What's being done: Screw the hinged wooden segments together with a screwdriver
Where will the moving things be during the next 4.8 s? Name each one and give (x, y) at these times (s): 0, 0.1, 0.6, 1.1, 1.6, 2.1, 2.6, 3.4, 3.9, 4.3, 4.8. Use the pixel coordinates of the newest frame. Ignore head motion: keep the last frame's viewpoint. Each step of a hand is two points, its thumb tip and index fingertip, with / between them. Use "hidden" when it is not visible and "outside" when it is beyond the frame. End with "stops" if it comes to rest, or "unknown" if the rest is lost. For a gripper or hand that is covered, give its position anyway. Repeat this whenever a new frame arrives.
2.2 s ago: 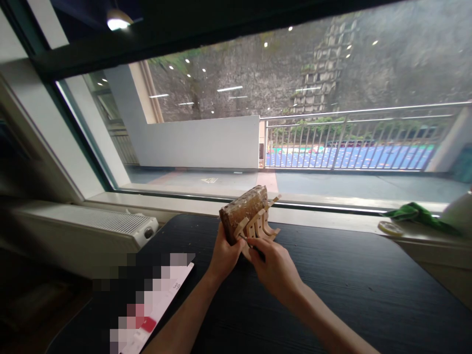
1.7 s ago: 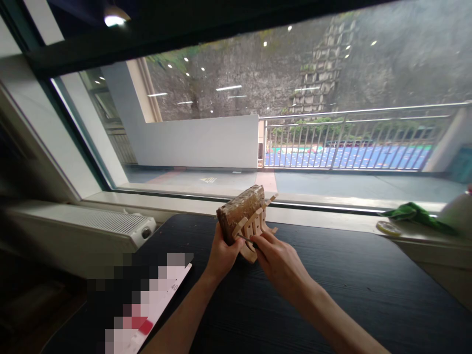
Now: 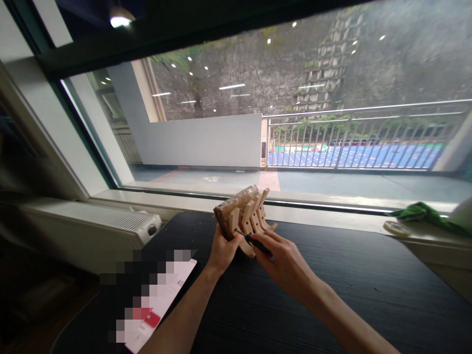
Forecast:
right hand: (256, 246)/(247, 241) (258, 245)/(248, 239) (258, 242)/(257, 237) (259, 241)/(259, 239) (261, 241)/(260, 236) (258, 241)/(258, 238) stops

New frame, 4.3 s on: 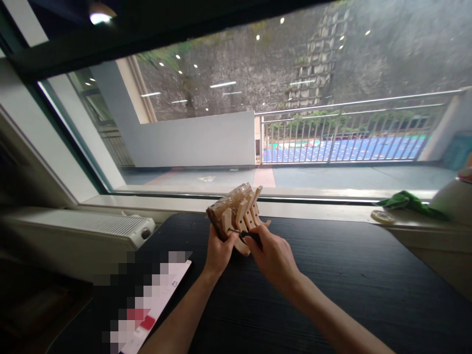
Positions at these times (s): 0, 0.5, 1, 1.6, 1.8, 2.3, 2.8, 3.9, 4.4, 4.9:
black-handled screwdriver: (249, 235) (249, 235) (246, 235) (250, 233) (251, 234) (245, 238) (247, 236) (245, 235) (260, 225) (254, 232)
left hand: (235, 231)/(225, 219) (235, 231)/(226, 220) (234, 231)/(225, 220) (236, 231)/(226, 219) (235, 231)/(225, 219) (233, 231)/(223, 218) (233, 230)/(223, 219) (232, 230)/(222, 218) (238, 231)/(229, 223) (240, 233)/(233, 225)
right hand: (250, 237)/(249, 235) (250, 237)/(250, 237) (248, 238)/(247, 238) (251, 237)/(249, 235) (250, 236)/(251, 235) (247, 237)/(247, 241) (248, 239)/(247, 237) (249, 240)/(244, 235) (259, 224)/(257, 233) (256, 231)/(257, 238)

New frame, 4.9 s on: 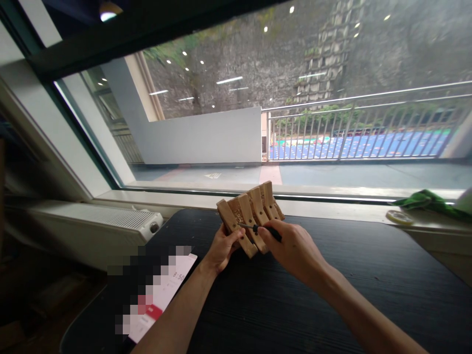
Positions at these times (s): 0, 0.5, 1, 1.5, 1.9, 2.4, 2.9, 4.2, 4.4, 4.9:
wooden rack with curved hooks: (249, 214) (245, 215) (246, 214) (250, 215) (243, 210) (251, 218) (245, 212) (240, 210) stops
black-handled screwdriver: (261, 229) (265, 226) (253, 234) (241, 234) (256, 233) (249, 235) (260, 237) (259, 238) (252, 233) (260, 235)
left hand: (246, 230)/(239, 222) (240, 223)/(237, 219) (245, 230)/(237, 218) (245, 230)/(237, 221) (242, 226)/(232, 218) (250, 236)/(244, 226) (247, 232)/(240, 222) (242, 230)/(235, 215) (242, 229)/(234, 214) (240, 228)/(231, 213)
right hand: (262, 229)/(263, 236) (264, 229)/(265, 231) (257, 238)/(256, 240) (252, 253)/(242, 238) (255, 234)/(249, 235) (262, 244)/(252, 240) (261, 238)/(253, 233) (258, 243)/(253, 232) (260, 239)/(251, 235) (260, 238)/(254, 231)

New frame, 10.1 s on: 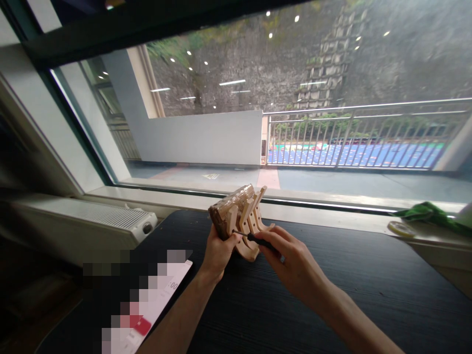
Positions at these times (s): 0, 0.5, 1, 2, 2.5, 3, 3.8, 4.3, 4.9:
black-handled screwdriver: (260, 241) (264, 238) (261, 239) (262, 236) (265, 238) (264, 237) (270, 236) (272, 240) (264, 245)
right hand: (263, 245)/(252, 238) (265, 239)/(261, 237) (265, 239)/(264, 238) (263, 237)/(264, 236) (265, 237)/(264, 238) (263, 240)/(264, 237) (271, 234)/(268, 236) (270, 241)/(264, 238) (264, 248)/(258, 245)

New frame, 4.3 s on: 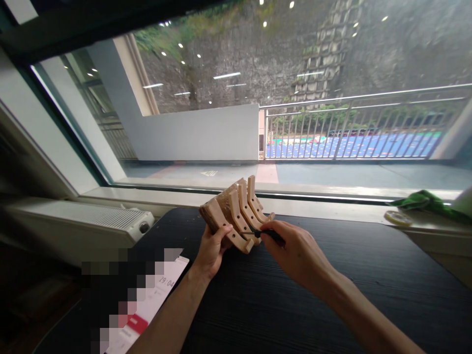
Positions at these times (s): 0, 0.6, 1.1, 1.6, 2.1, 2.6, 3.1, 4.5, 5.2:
black-handled screwdriver: (266, 234) (259, 239) (257, 242) (254, 240) (255, 240) (255, 240) (257, 242) (269, 248) (260, 238)
right hand: (264, 235)/(259, 233) (259, 242)/(253, 240) (257, 236)/(255, 244) (256, 241)/(254, 239) (257, 244)/(254, 238) (259, 246)/(253, 237) (258, 245)/(256, 238) (269, 247)/(271, 260) (258, 242)/(251, 239)

